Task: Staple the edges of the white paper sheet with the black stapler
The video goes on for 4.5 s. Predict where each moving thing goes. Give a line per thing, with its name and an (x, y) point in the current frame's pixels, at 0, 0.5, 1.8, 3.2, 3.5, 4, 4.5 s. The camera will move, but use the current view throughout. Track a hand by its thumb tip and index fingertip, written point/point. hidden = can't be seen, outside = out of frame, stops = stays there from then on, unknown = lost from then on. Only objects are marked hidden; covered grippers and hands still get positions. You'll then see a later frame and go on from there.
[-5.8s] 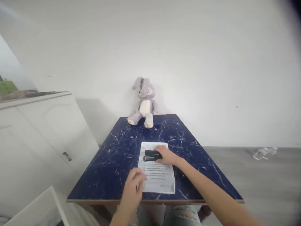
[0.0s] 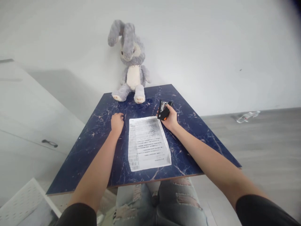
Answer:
black stapler: (164, 111) (162, 112) (143, 129) (149, 127) (152, 128) (152, 128) (150, 119)
left hand: (121, 117)/(124, 115) (127, 112)/(129, 112) (128, 117)/(131, 118) (126, 118)/(128, 117) (129, 113)/(132, 113) (132, 111)/(141, 118) (124, 109)/(138, 112)
right hand: (167, 104)/(163, 107) (164, 105)/(160, 108) (142, 132)/(146, 133) (146, 130)/(148, 128) (157, 125)/(153, 121) (157, 128)/(152, 122) (156, 121)/(146, 117)

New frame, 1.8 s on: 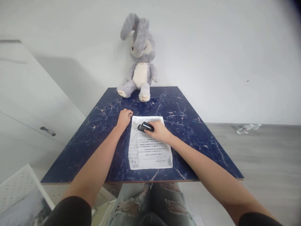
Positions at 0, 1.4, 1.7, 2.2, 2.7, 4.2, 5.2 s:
black stapler: (146, 127) (153, 126) (156, 128) (156, 128) (155, 118) (154, 124) (156, 126)
left hand: (131, 114)/(134, 115) (129, 114)/(131, 114) (134, 110)/(136, 110) (137, 108)/(145, 116) (129, 105)/(143, 110) (132, 106)/(156, 110) (130, 115)/(132, 114)
right hand: (146, 130)/(149, 132) (150, 129)/(151, 128) (162, 125)/(157, 120) (162, 128)/(157, 121) (160, 121)/(151, 116) (146, 124)/(144, 120) (163, 114)/(161, 113)

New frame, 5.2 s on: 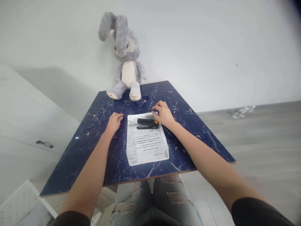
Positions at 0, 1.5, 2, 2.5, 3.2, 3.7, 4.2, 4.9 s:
black stapler: (148, 124) (144, 124) (145, 123) (145, 123) (145, 123) (139, 129) (160, 130) (128, 133)
white printed paper sheet: (146, 139) (146, 139) (146, 139) (146, 139) (146, 139) (146, 139) (167, 141) (135, 143)
left hand: (122, 117)/(124, 116) (134, 128)/(135, 126) (134, 127)/(134, 125) (133, 127)/(134, 125) (131, 126)/(131, 124) (129, 119)/(128, 116) (125, 114)/(126, 115) (92, 110)/(96, 115)
right hand: (153, 111)/(151, 110) (142, 126)/(140, 121) (142, 126)/(139, 121) (142, 126)/(140, 121) (142, 125)/(142, 122) (136, 131)/(136, 127) (162, 128)/(158, 123) (123, 123)/(124, 114)

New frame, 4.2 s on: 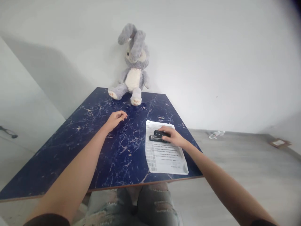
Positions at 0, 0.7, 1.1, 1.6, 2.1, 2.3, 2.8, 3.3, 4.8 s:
black stapler: (160, 136) (124, 135) (124, 135) (124, 135) (151, 124) (156, 117) (156, 118) (149, 128) (147, 119)
white printed paper sheet: (165, 148) (128, 147) (128, 149) (146, 147) (146, 147) (146, 150) (146, 151) (145, 143) (143, 147)
left hand: (127, 115)/(127, 117) (93, 104)/(95, 110) (94, 105)/(97, 110) (133, 122)/(132, 121) (135, 121)/(134, 124) (139, 124)/(139, 126) (139, 122)/(137, 124) (134, 117)/(130, 122) (136, 120)/(137, 120)
right hand: (162, 135)/(157, 130) (119, 124)/(122, 115) (123, 126)/(124, 117) (143, 120)/(141, 115) (149, 117)/(151, 118) (161, 111)/(161, 109) (159, 111)/(159, 107) (146, 130)/(143, 123) (145, 124)/(145, 121)

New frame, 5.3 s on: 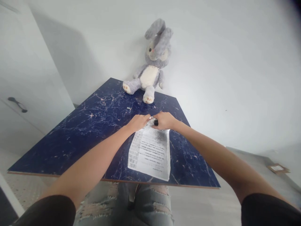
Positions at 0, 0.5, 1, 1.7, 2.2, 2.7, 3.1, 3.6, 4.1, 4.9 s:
black stapler: (157, 122) (159, 130) (152, 132) (151, 132) (152, 132) (156, 119) (159, 118) (153, 129) (152, 129) (149, 128)
white printed paper sheet: (150, 149) (147, 148) (149, 143) (151, 142) stops
left hand: (150, 119)/(149, 119) (142, 116)/(141, 118) (137, 115)/(136, 116) (142, 106)/(144, 114) (141, 106)/(143, 114) (140, 106)/(148, 113) (141, 105)/(143, 109) (157, 122)/(150, 128) (136, 107)/(138, 105) (138, 109)/(140, 108)
right hand: (153, 127)/(155, 122) (157, 130)/(159, 128) (151, 123)/(150, 127) (162, 118)/(153, 126) (161, 120)/(152, 126) (159, 123)/(151, 118) (159, 122)/(157, 116) (155, 126)/(154, 119) (167, 119)/(167, 118) (150, 129)/(149, 127)

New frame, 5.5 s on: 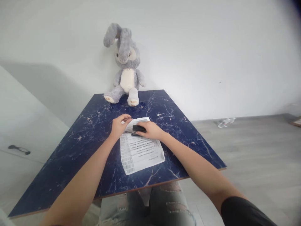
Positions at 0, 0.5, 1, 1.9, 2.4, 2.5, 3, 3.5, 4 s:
left hand: (132, 119)/(131, 117) (132, 120)/(133, 119) (135, 123)/(136, 120) (132, 121)/(132, 121) (136, 129)/(137, 125) stops
right hand: (137, 133)/(138, 129) (140, 132)/(141, 128) stops

